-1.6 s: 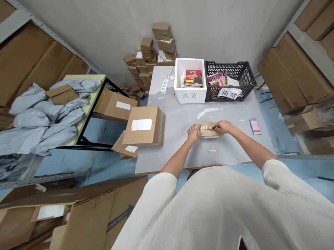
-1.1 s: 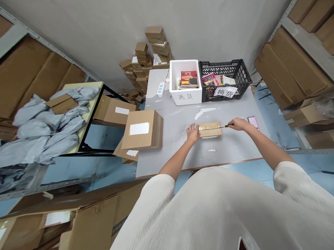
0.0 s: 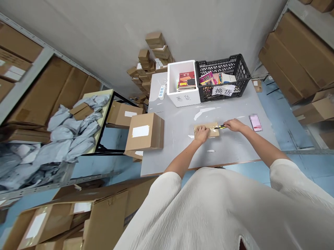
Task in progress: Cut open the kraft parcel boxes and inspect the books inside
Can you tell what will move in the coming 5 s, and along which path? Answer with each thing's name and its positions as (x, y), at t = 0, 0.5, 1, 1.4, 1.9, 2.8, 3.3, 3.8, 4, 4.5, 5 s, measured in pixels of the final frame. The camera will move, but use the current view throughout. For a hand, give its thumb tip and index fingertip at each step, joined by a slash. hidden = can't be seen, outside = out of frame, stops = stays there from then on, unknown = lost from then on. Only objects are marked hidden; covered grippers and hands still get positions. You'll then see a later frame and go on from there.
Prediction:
small kraft parcel box: (207, 131) (206, 130) (207, 129) (207, 129) (207, 130) (204, 131) (204, 130) (202, 133) stops
black and yellow utility knife: (221, 126) (228, 132) (226, 128) (228, 131) (231, 125) (211, 129) (212, 121) (215, 127) (218, 130) (219, 131) (219, 133)
left hand: (208, 137)/(209, 131) (208, 137)/(209, 131) (208, 130)/(209, 126) (209, 128)/(211, 124) (209, 128)/(211, 123) (197, 133)/(198, 130) (213, 139)/(203, 126) (206, 139)/(208, 132) (207, 141)/(209, 133) (204, 139)/(208, 134) (204, 140)/(208, 134)
right hand: (225, 125)/(224, 128) (228, 132)/(230, 136) (230, 129)/(229, 130) (228, 132)/(226, 129) (232, 128)/(231, 124) (212, 132)/(212, 130) (212, 125)/(213, 123) (212, 128)/(214, 127) (216, 129)/(217, 131) (221, 132)/(221, 132) (219, 134)/(222, 137)

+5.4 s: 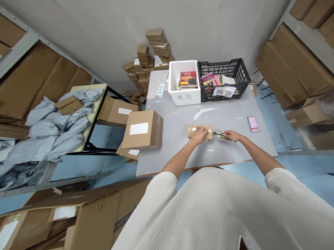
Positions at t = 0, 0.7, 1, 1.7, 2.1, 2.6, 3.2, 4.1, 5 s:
black and yellow utility knife: (222, 135) (221, 135) (220, 135) (226, 130) (226, 131) hidden hidden hidden (229, 134)
left hand: (205, 139)/(208, 133) (204, 131)/(207, 128) (204, 131)/(208, 127) (204, 132)/(206, 128) (199, 135)/(201, 129) (192, 136)/(190, 129) (195, 136)/(189, 124) (194, 145)/(195, 135) (192, 144)/(192, 127)
right hand: (222, 136)/(224, 138) (222, 138)/(220, 135) (221, 137)/(219, 134) (228, 134)/(228, 130) (227, 136)/(229, 134) (217, 131)/(216, 127) (212, 130)/(209, 124) (210, 131)/(208, 123) (208, 132)/(207, 124)

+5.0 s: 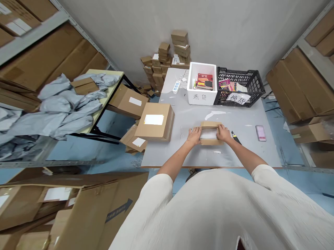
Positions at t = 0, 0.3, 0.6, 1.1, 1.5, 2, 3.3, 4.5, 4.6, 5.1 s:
small kraft parcel box: (210, 133) (210, 133) (210, 133) (212, 134) (211, 134) (212, 133) (212, 135) (205, 133) (205, 133) (199, 125)
translucent plastic bag: (209, 134) (209, 134) (209, 134) (209, 134) (209, 134) (204, 134) (208, 131) (204, 129) (209, 120) (227, 126)
left hand: (201, 142)/(203, 127) (203, 144)/(207, 126) (203, 144)/(206, 126) (202, 143)/(205, 125) (202, 143)/(204, 124) (203, 143)/(203, 123) (203, 143)/(205, 125) (200, 143)/(197, 126) (200, 142)/(197, 126) (195, 136)/(189, 122)
right hand: (218, 133)/(218, 126) (217, 134)/(218, 125) (219, 132)/(220, 123) (227, 134)/(228, 127) (211, 136)/(208, 135) (207, 140)/(205, 137) (213, 133)/(209, 131) (210, 128)/(204, 126) (218, 122)/(213, 119) (233, 124)/(235, 124)

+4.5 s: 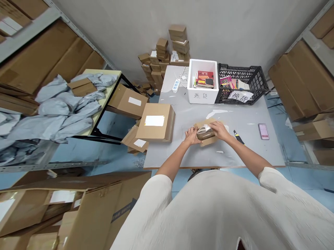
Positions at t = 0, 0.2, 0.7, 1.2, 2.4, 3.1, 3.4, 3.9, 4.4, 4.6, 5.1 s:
small kraft parcel box: (207, 133) (207, 133) (201, 124) (202, 123) (196, 114) stops
translucent plastic bag: (207, 129) (211, 121) (230, 126) (224, 141) (221, 143) (223, 141) (224, 141) (218, 139) (217, 138) (217, 138) (206, 139)
small black book: hidden hidden (228, 127) (222, 143) (219, 143) (222, 141) (223, 141) (218, 140) (217, 138) (218, 139) (215, 139)
left hand: (202, 143)/(199, 126) (202, 142)/(198, 125) (197, 136)/(191, 122) (195, 134)/(193, 122) (188, 126)/(187, 118) (202, 138)/(203, 134) (215, 146)/(216, 141) (212, 150)/(211, 144) (216, 141)/(216, 138) (215, 141)/(213, 137) (194, 144)/(194, 141)
right hand: (212, 128)/(206, 126) (220, 122)/(215, 118) (236, 123)/(237, 122) (226, 139)/(227, 137) (204, 126)/(204, 116) (230, 140)/(230, 136) (228, 146)/(230, 141) (220, 144)/(222, 138) (220, 138)/(219, 135) (215, 136)/(214, 135) (214, 143)/(213, 139)

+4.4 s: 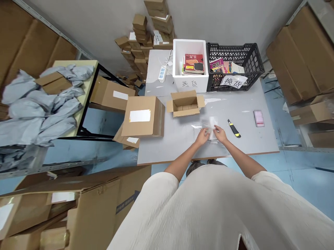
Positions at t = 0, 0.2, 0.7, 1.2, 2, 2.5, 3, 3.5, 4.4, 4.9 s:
translucent plastic bag: (209, 129) (209, 130) (199, 131) (199, 130) (201, 131) (203, 131) (197, 131) (194, 132) (190, 133) (194, 133)
left hand: (209, 133)/(209, 129) (208, 133)/(206, 128) (187, 137)/(187, 134) (192, 136)/(189, 131) (196, 138)/(196, 134) (198, 137)/(197, 130) (186, 136)/(189, 132) (194, 135)/(195, 130) (180, 137)/(179, 134) (192, 135)/(191, 132)
right hand: (213, 129)/(213, 126) (208, 128)/(207, 127) (207, 135)/(206, 131) (214, 134)/(215, 129) stops

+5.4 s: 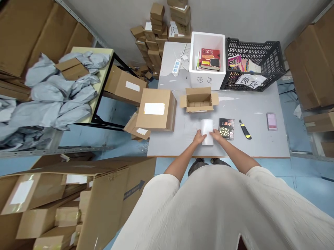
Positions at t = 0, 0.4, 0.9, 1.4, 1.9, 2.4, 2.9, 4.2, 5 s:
translucent plastic bag: (207, 132) (210, 130) (213, 119) (213, 106) (198, 92) (197, 107) (199, 104) stops
left hand: (208, 135)/(203, 130) (209, 135)/(207, 129) (212, 125)/(210, 118) (202, 116)/(199, 107) (195, 111)/(196, 100) (195, 113)/(196, 104) (199, 113)/(203, 106) unknown
right hand: (209, 133)/(210, 131) (210, 130)/(213, 130) (215, 119)/(217, 117) (215, 106)/(218, 98) (208, 97)/(205, 96) (200, 107)/(197, 104) (210, 105)/(207, 103) (228, 134)/(226, 131) (226, 131)/(227, 133)

